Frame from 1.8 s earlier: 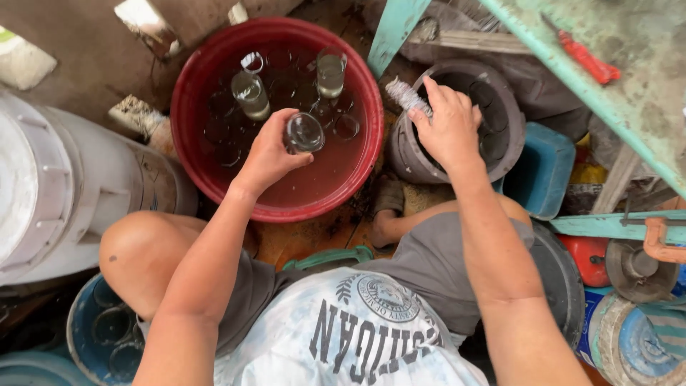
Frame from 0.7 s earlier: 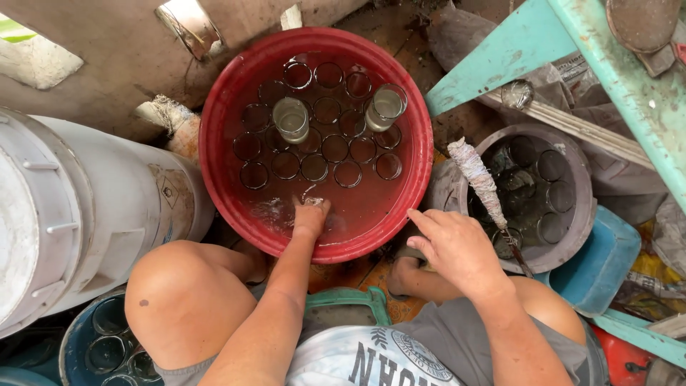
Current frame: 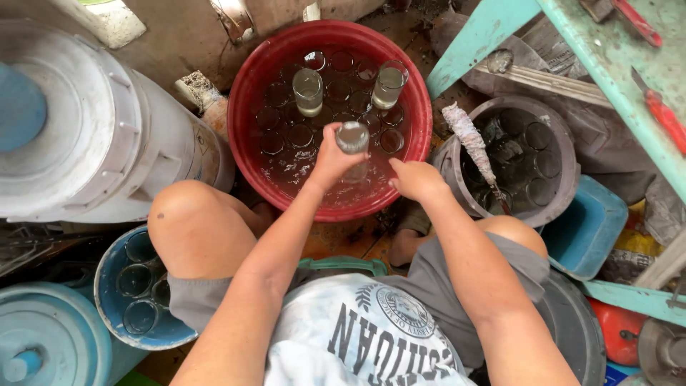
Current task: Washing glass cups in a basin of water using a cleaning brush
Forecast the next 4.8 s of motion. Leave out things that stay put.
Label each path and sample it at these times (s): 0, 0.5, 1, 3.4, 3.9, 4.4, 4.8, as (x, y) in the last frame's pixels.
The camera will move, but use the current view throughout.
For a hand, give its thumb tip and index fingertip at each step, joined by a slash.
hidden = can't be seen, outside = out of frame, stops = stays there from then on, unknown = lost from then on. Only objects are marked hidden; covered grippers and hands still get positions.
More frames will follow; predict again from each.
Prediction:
clear drinking glass: (353, 148) (336, 104) (332, 107) (553, 352) (531, 340) hidden hidden
left hand: (372, 160)/(344, 127) (343, 104)/(321, 67) (347, 89)/(321, 65) unknown
right hand: (391, 182)/(391, 163) (360, 137)/(356, 140) (390, 100)/(385, 86) (541, 343)/(571, 350) (527, 333)/(552, 338) (530, 332)/(555, 337) (618, 284)/(607, 274)

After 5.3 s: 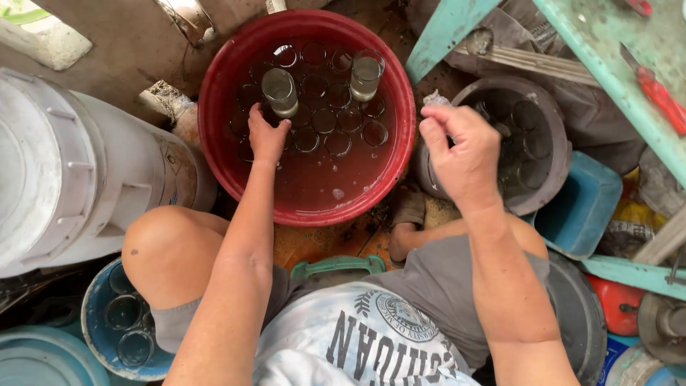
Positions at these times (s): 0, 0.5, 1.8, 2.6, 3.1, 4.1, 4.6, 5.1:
clear drinking glass with label residue: (280, 92) (283, 96) (328, 136) (341, 142) (324, 147) (319, 185) (323, 185) hidden
left hand: (288, 122)/(257, 106) (304, 110)/(270, 85) (347, 140)/(325, 118) (320, 138)/(317, 114) (317, 137)/(313, 116) (321, 201)/(318, 172) (323, 197)/(318, 167) (328, 172)/(323, 156)
right hand: (427, 120)/(425, 114) (399, 128)/(399, 124) (351, 172)/(353, 131) (368, 122)/(326, 127) (341, 131)/(304, 149) (405, 140)/(407, 124) (401, 130)/(406, 113) (433, 122)/(442, 101)

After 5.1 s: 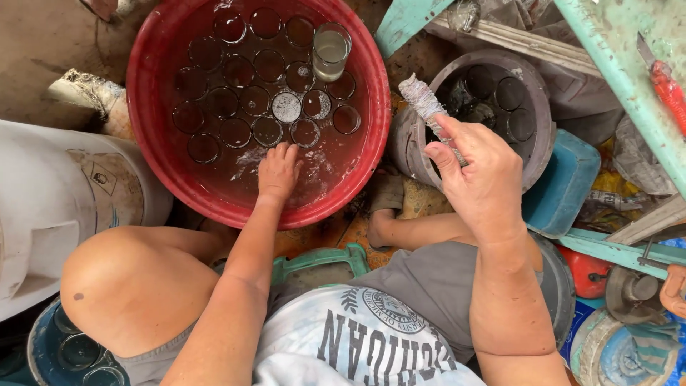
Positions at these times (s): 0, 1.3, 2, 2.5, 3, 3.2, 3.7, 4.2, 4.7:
clear drinking glass: (304, 133) (309, 133) (272, 85) (265, 3) outside outside outside (272, 10) (265, 6)
left hand: (302, 165)/(294, 148) (306, 125)/(297, 136) (262, 81)/(264, 93) (268, 6)/(261, 14) (265, 10)/outside outside (271, 1)/outside (274, 19)/(268, 21) (264, 9)/(257, 6)
right hand: (425, 143)/(434, 114) (408, 149)/(416, 133) (423, 160)/(431, 136) (418, 161)/(423, 135) (413, 161)/(419, 133) (408, 166)/(416, 137) (403, 167)/(411, 139) (399, 170)/(407, 142) (393, 176)/(403, 146)

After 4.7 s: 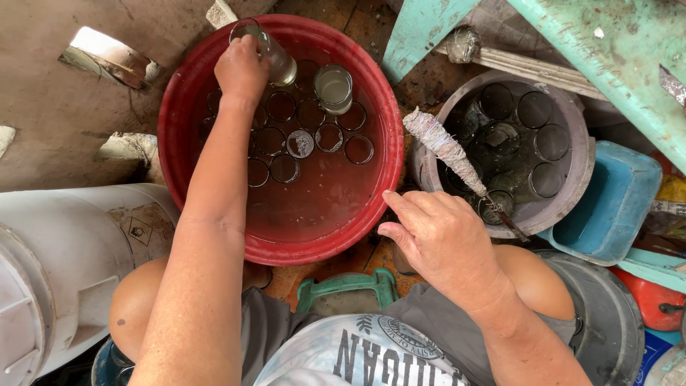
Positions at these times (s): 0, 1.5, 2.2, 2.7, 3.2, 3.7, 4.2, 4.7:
clear drinking glass: (266, 54) (253, 60) (252, 61) (253, 70) stops
left hand: (265, 57)/(258, 55) (257, 71)/(249, 68) (252, 70)/(247, 76) (251, 78)/(247, 84) (262, 89)/(252, 93) (296, 125)/(294, 127) (316, 223)/(315, 199) (299, 211)/(302, 201)
right hand: (379, 229)/(388, 197) (370, 238)/(377, 205) (369, 239)/(374, 207) (369, 237)/(373, 209) (365, 238)/(368, 209) (381, 220)/(383, 198) (383, 219)/(387, 193) (374, 218)/(380, 193)

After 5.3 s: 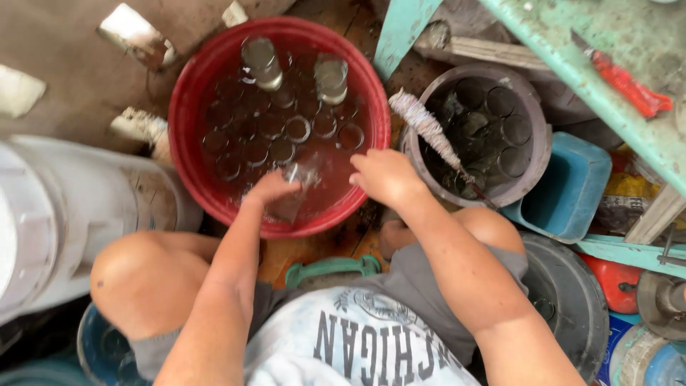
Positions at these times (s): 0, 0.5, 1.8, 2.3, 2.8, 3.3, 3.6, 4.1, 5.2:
clear drinking glass with label residue: (287, 193) (281, 192) (263, 171) (260, 159) (268, 162) (267, 167) (280, 176) (284, 178) (290, 177)
red-handled knife: (621, 78) (621, 78) (616, 52) (405, 103) (348, 142) (293, 177) (314, 144) (316, 143) (301, 175)
left hand: (311, 190)/(289, 181) (296, 184)/(288, 180) (252, 148)/(260, 154) (230, 143)/(262, 134) (236, 142)/(271, 131) (234, 141)/(273, 136) (250, 149)/(288, 147) (256, 151)/(293, 148) (267, 147)/(306, 166)
right hand: (354, 179)/(357, 166) (302, 174)/(296, 160) (618, 77)/(626, 79) (405, 136)/(410, 128) (337, 161)/(332, 136) (298, 197)/(279, 186) (314, 169)/(298, 158) (314, 167)/(299, 156) (314, 181)/(294, 171)

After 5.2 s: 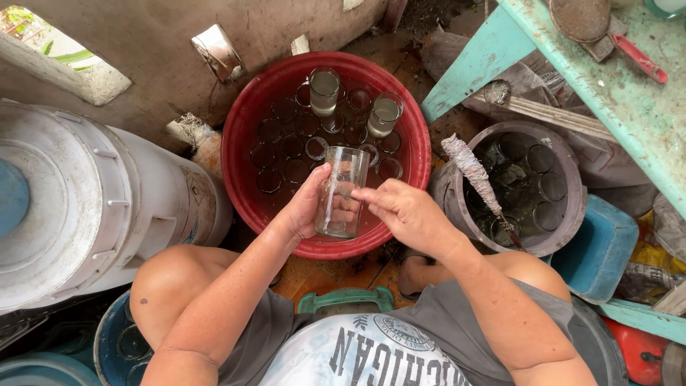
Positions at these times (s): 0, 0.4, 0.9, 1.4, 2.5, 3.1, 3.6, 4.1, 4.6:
red-handled knife: (349, 192) (368, 168) (371, 167) (353, 192) (353, 193) (354, 191) (355, 188) (373, 161) (364, 178)
left hand: (329, 161)/(357, 184) (332, 158)/(359, 182) (334, 173)/(351, 168) (332, 167)/(349, 164) (336, 169)/(349, 166) (336, 167)/(349, 162) stops
right hand: (375, 198)/(359, 185) (383, 191)/(367, 178) (385, 189)/(368, 178) (378, 200)/(360, 189) (379, 198)/(362, 189) (378, 199)/(362, 188) (385, 192)/(365, 184) (385, 183)/(371, 174) (383, 190)/(367, 179)

